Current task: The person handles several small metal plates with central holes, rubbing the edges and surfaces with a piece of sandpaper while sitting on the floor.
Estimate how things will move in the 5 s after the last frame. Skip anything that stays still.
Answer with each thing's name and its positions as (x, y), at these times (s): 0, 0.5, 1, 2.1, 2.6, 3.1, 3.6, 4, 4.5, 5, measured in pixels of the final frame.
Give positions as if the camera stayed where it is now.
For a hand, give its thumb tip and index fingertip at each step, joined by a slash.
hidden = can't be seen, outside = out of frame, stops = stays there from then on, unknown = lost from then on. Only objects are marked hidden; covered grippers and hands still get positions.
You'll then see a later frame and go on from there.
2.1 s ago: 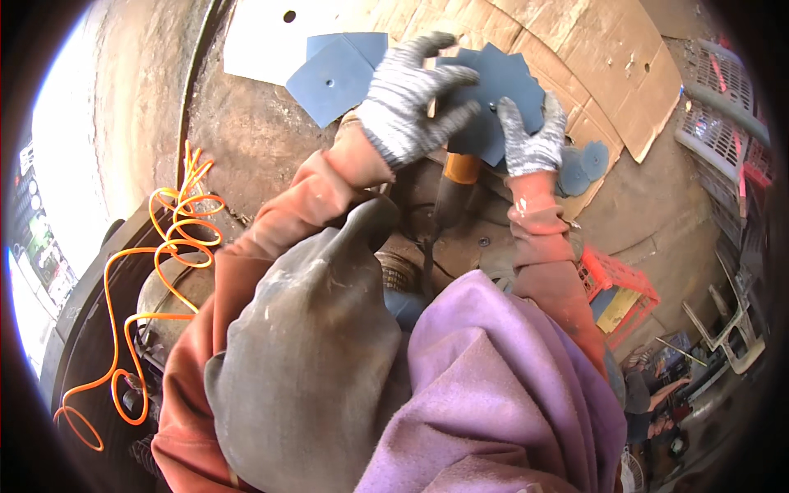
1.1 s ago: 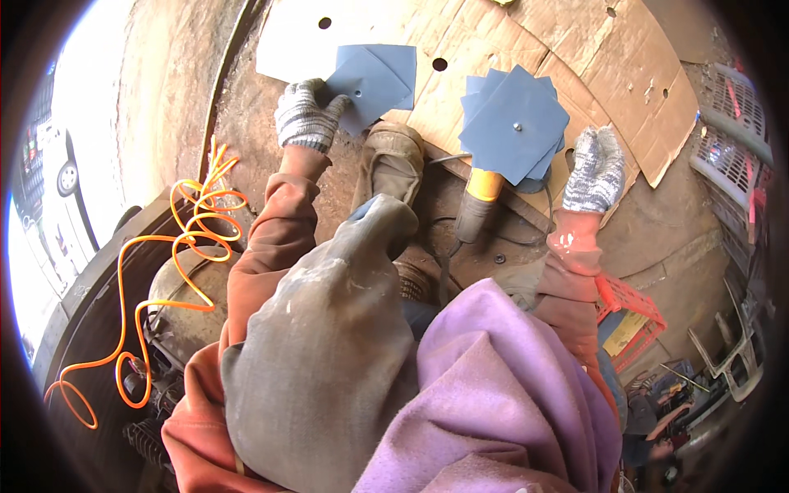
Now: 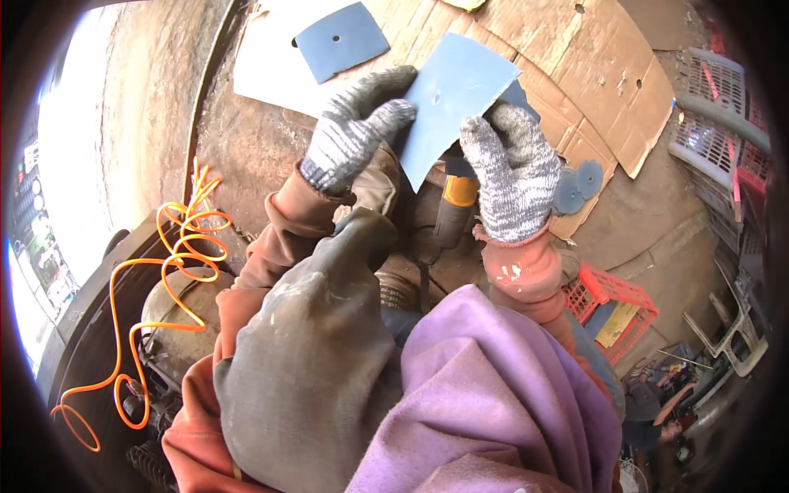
blue square sandpaper sheet: (444, 99) (446, 99) (417, 76) (441, 79) (513, 82) (484, 139) (487, 134) stops
blue square sandpaper sheet: hidden hidden (406, 126) (398, 92) (354, 64) (319, 45) (391, 62) stops
left hand: (410, 113)/(406, 76) (441, 169)/(427, 95) (415, 136)/(426, 98) (382, 104)/(392, 91) (432, 128)/(429, 49) (330, 57)/(304, 12) (456, 126)/(422, 64) (441, 104)/(430, 79) (478, 130)/(456, 95) (469, 120)/(458, 89)
right hand: (463, 127)/(472, 108) (464, 119)/(469, 108) (429, 113)/(450, 88) (435, 131)/(441, 114) (530, 114)/(524, 95) (542, 136)/(538, 123) (528, 132)/(532, 123) (528, 121)/(529, 108) (514, 104)/(515, 88) (522, 115)/(532, 99)

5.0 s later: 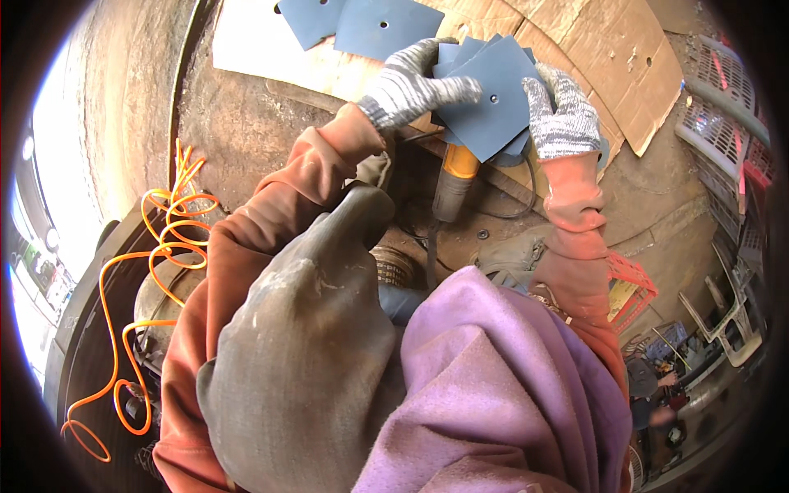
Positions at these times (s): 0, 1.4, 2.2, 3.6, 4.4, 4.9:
blue square sandpaper sheet: (314, 12) (314, 12) (314, 12) (314, 12) (314, 12) (351, 7)
left hand: (475, 86)/(461, 54) (483, 97)/(469, 74) (483, 95)/(477, 75) (489, 91)/(475, 78) (483, 76)/(467, 54) (386, 36)/(345, 5)
right hand: (531, 84)/(542, 68) (489, 101)/(524, 86) (499, 100)/(512, 84) (486, 101)/(494, 83) (487, 93)/(500, 85) (531, 113)/(543, 103)

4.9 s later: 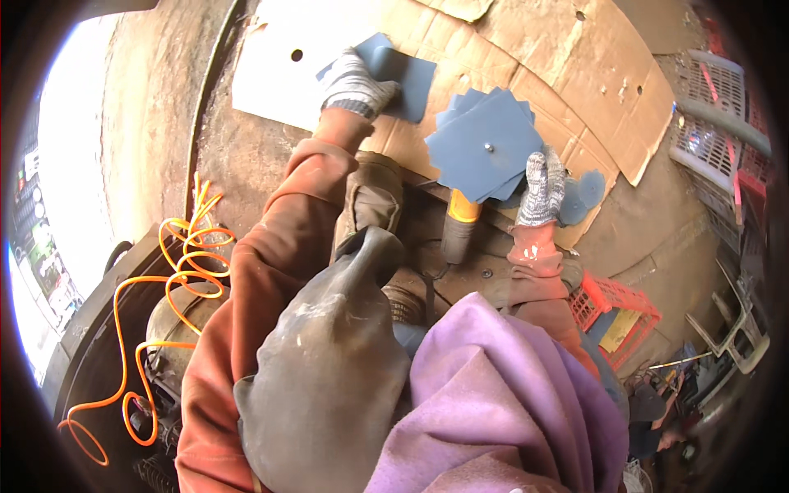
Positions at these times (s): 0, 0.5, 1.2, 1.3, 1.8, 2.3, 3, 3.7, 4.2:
blue square sandpaper sheet: (397, 81) (413, 5) (683, 353) (654, 343) hidden hidden hidden hidden hidden
blue square sandpaper sheet: (365, 59) (447, 25) (681, 351) (651, 342) hidden hidden hidden hidden hidden
blue round sandpaper disc: (568, 202) (568, 202) (568, 202) (568, 202) (567, 205) (574, 186) (640, 183) hidden hidden
left hand: (397, 85)/(359, 53) outside unknown
right hand: (531, 157)/(542, 146) (584, 181)/(578, 173) (659, 350)/(673, 356) (640, 351)/(657, 358) (620, 283)/(649, 268) (578, 190)/(590, 159) (655, 194)/(673, 170) (506, 170)/(538, 155) (497, 181)/(530, 164)

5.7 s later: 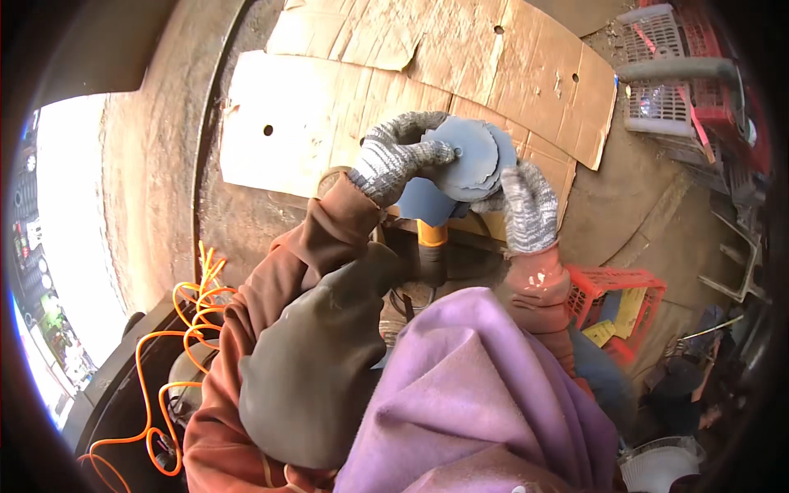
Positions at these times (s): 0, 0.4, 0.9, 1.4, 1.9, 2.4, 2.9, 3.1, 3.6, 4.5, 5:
blue round sandpaper disc: (459, 152) (441, 127) (484, 146) (545, 118) (499, 87) (451, 61) stops
small ragged blue sandpaper disc: hidden hidden (494, 138) (554, 118) (535, 93) stops
round backing disc with pale rim: (478, 166) (475, 154) (492, 184) (563, 194) (498, 180) (431, 174) stops
left hand: (450, 148)/(451, 122) (427, 125)/(430, 110) (480, 166)/(489, 134) (544, 136)/(537, 103) (531, 119)/(526, 108) (429, 95)/(419, 77) (432, 176)/(416, 142) (431, 174)/(418, 145) (436, 177)/(420, 152) (427, 174)/(429, 156) (438, 181)/(426, 165)
right hand: (513, 168)/(501, 164) (504, 156)/(495, 160) (511, 154)/(502, 150) (593, 200)/(593, 190) (547, 181)/(546, 171) (463, 170)/(465, 165) (462, 163)/(471, 153) (455, 168)/(469, 150) (445, 170)/(475, 135) (441, 174)/(467, 147) (440, 176)/(471, 150)

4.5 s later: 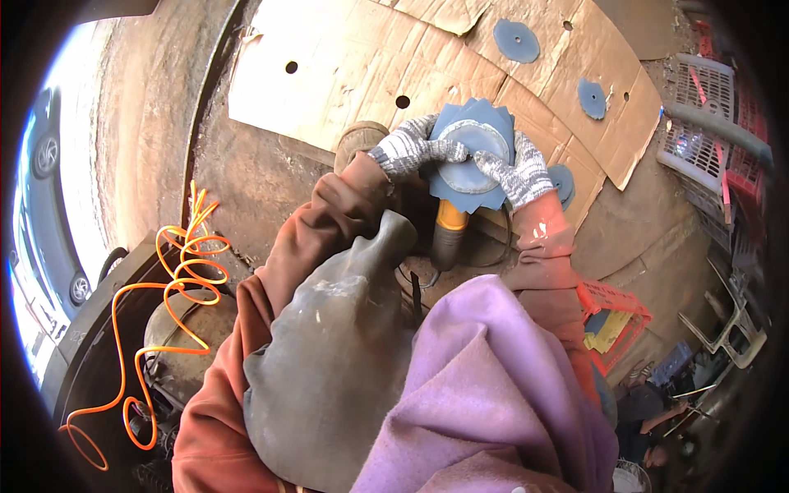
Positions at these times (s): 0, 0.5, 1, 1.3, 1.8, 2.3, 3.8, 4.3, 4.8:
left hand: (465, 153)/(466, 133) (473, 162)/(460, 141) (476, 159)/(464, 132) (478, 139)/(471, 118) (474, 158)/(458, 131) (473, 159)/(465, 132) (458, 170)/(475, 143) (467, 176)/(484, 137) (472, 173)/(476, 118)
right hand: (475, 154)/(504, 132) (473, 156)/(508, 137) (486, 138)/(507, 80) (479, 161)/(503, 141) (478, 152)/(510, 126) (472, 147)/(484, 136) (537, 171)/(542, 174) (528, 197)/(533, 194) (482, 206)/(493, 197)

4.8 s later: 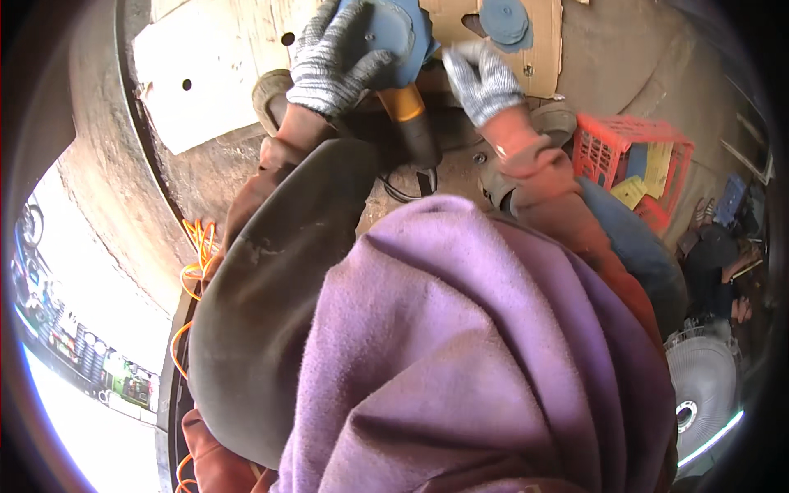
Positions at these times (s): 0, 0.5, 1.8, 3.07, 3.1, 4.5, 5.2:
yellow angle grinder with stacked sandpaper: (402, 102) (402, 102) (402, 102) (402, 102) (402, 102) (394, 107) (422, 100)
round backing disc with pale rim: (374, 35) (384, 34) (376, 38) (376, 38) (376, 38) (369, 36) (428, 31)
small metal lock nut: (480, 158) hidden (368, 40) (374, 37) (376, 37) (381, 37) (428, 31)
left hand: (391, 57)/(360, 5) (395, 62)/(366, 7) (394, 60)/(364, 4) (395, 65)/(365, 2) (394, 65)/(365, 2) (393, 62)/outside (412, 62)/(390, 47)
right hand: (438, 83)/(448, 70) (482, 157)/(484, 155) (391, 47)/(378, 28) (388, 50)/(381, 23) (389, 50)/(383, 23) (383, 53)/(384, 34) (438, 46)/(438, 23)

